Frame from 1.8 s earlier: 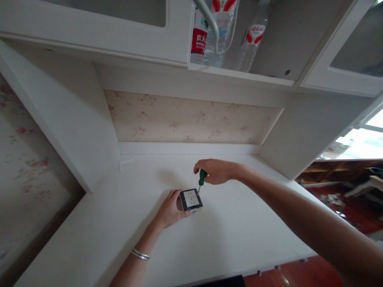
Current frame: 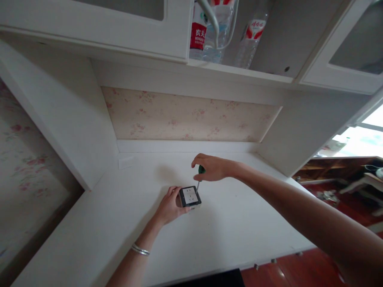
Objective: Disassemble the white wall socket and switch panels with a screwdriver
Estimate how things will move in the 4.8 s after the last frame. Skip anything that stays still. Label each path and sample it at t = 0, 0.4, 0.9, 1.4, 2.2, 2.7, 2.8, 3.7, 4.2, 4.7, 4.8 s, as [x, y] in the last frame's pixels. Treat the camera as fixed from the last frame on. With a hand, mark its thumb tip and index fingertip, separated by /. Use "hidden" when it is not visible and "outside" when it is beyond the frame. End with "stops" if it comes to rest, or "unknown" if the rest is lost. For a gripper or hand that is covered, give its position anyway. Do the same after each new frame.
green-handled screwdriver: [200, 175] [202, 177] [200, 176] [200, 175] [218, 168] [209, 200] [206, 203] stops
left hand: [188, 209]/[184, 188] [189, 210]/[184, 188] [191, 209]/[185, 189] [191, 210]/[185, 190] [190, 205]/[183, 186] [190, 207]/[182, 184] [190, 207]/[182, 184] [190, 206]/[181, 182] [190, 206]/[181, 182] [191, 203]/[184, 182] [189, 199]/[184, 183]
right hand: [198, 176]/[193, 168] [197, 174]/[194, 168] [197, 171]/[192, 166] [200, 175]/[193, 169] [224, 167]/[222, 166] [213, 207]/[208, 201] [211, 212]/[205, 205] [204, 188]/[197, 187] [203, 193]/[197, 189] stops

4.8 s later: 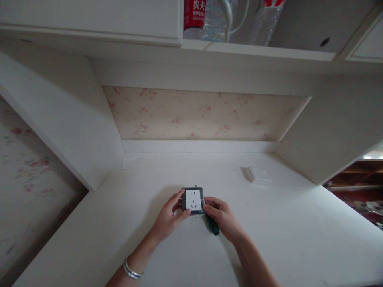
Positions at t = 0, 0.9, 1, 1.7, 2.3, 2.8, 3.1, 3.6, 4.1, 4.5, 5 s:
left hand: [189, 210]/[185, 189] [184, 202]/[185, 192] [184, 202]/[185, 192] [183, 198]/[183, 191] [183, 199]/[183, 193] [182, 200]/[184, 195] [183, 200]/[184, 196] [183, 202]/[185, 197] [187, 205]/[188, 201] [187, 205]/[187, 201] [189, 207]/[189, 204]

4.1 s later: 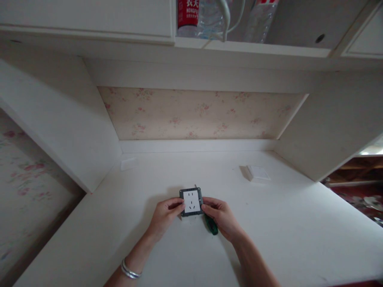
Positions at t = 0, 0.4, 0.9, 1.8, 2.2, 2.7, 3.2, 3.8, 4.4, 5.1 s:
white socket panel with dark rim: [191, 202] [192, 202] [192, 203] [193, 204] [193, 205] [193, 204] [200, 195] [201, 194] [186, 198] [148, 196]
small metal screw: hidden hidden hidden hidden hidden hidden [156, 177] [147, 168] stops
left hand: [185, 205]/[186, 201] [185, 205]/[186, 202] [187, 207]/[187, 204] [187, 207]/[188, 206] [187, 207]/[186, 208] [184, 203]/[187, 202] [157, 178]/[156, 174] [144, 168]/[144, 168] [178, 205]/[177, 207] [141, 204]/[139, 201]
right hand: [203, 206]/[196, 199] [204, 206]/[200, 198] [202, 205]/[199, 199] [202, 205]/[199, 204] [202, 206]/[200, 206] [202, 205]/[200, 205] [209, 199]/[207, 197] [210, 198]/[208, 196] [195, 197]/[193, 196] [153, 197]/[152, 198]

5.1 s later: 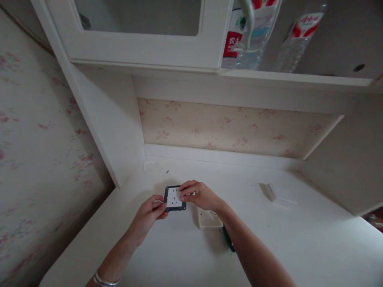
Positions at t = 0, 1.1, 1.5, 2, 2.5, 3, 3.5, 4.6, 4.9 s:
white socket panel with dark rim: [175, 198] [145, 174] stops
white socket back box: [209, 218] [209, 218] [209, 218] [209, 218] [209, 218] [209, 218] [212, 213] [174, 159] [173, 161]
left hand: [168, 204]/[165, 201] [145, 180]/[145, 181] [153, 186]/[152, 185] [168, 183]/[168, 185] [174, 177]/[173, 174] [175, 174]/[174, 172] [214, 232]/[216, 221] [178, 165]/[177, 160] [207, 192]/[206, 188]
right hand: [181, 199]/[179, 200] [164, 177]/[164, 176] [206, 186]/[204, 188] [271, 250]/[267, 247] [269, 248]/[263, 248] [268, 248]/[262, 247] [266, 249]/[261, 249] [264, 248]/[258, 249] [262, 248]/[257, 249]

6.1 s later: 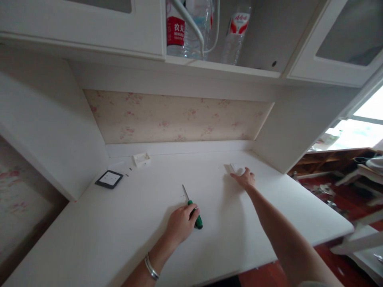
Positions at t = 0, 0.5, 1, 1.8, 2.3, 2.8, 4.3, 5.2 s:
green-handled screwdriver: [191, 206] [193, 206] [191, 204] [193, 203] [198, 200] stops
white switch panel with box: [238, 169] [226, 168] [181, 192] [177, 205] [179, 206] stops
white switch cover frame: [238, 167] [226, 166] [181, 191] [177, 204] [180, 206] [181, 203] [156, 170] hidden
left hand: [198, 210]/[199, 208] [196, 206]/[197, 203] [179, 211]/[168, 187] [176, 220]/[173, 195] [176, 223]/[170, 194] [176, 221]/[171, 192] [151, 168]/[150, 173] unknown
right hand: [233, 173]/[247, 168] [222, 172]/[234, 165] [183, 206]/[193, 185] [199, 213]/[191, 201] [198, 211]/[194, 205] [197, 213]/[190, 205] [200, 208]/[198, 200] [199, 208]/[198, 201]

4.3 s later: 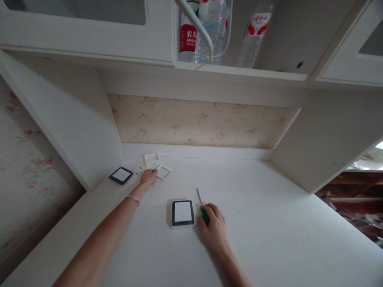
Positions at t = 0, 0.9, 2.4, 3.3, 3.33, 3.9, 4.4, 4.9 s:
green-handled screwdriver: [203, 209] [202, 209] [220, 207] [205, 198] [204, 198] [201, 201] [202, 198] [208, 200]
right hand: [203, 217]/[201, 208] [202, 217]/[202, 209] [235, 202]/[234, 202] [218, 179]/[211, 188] [218, 179]/[211, 188] [204, 185]/[202, 196] [209, 181]/[206, 191] [222, 185]/[219, 194]

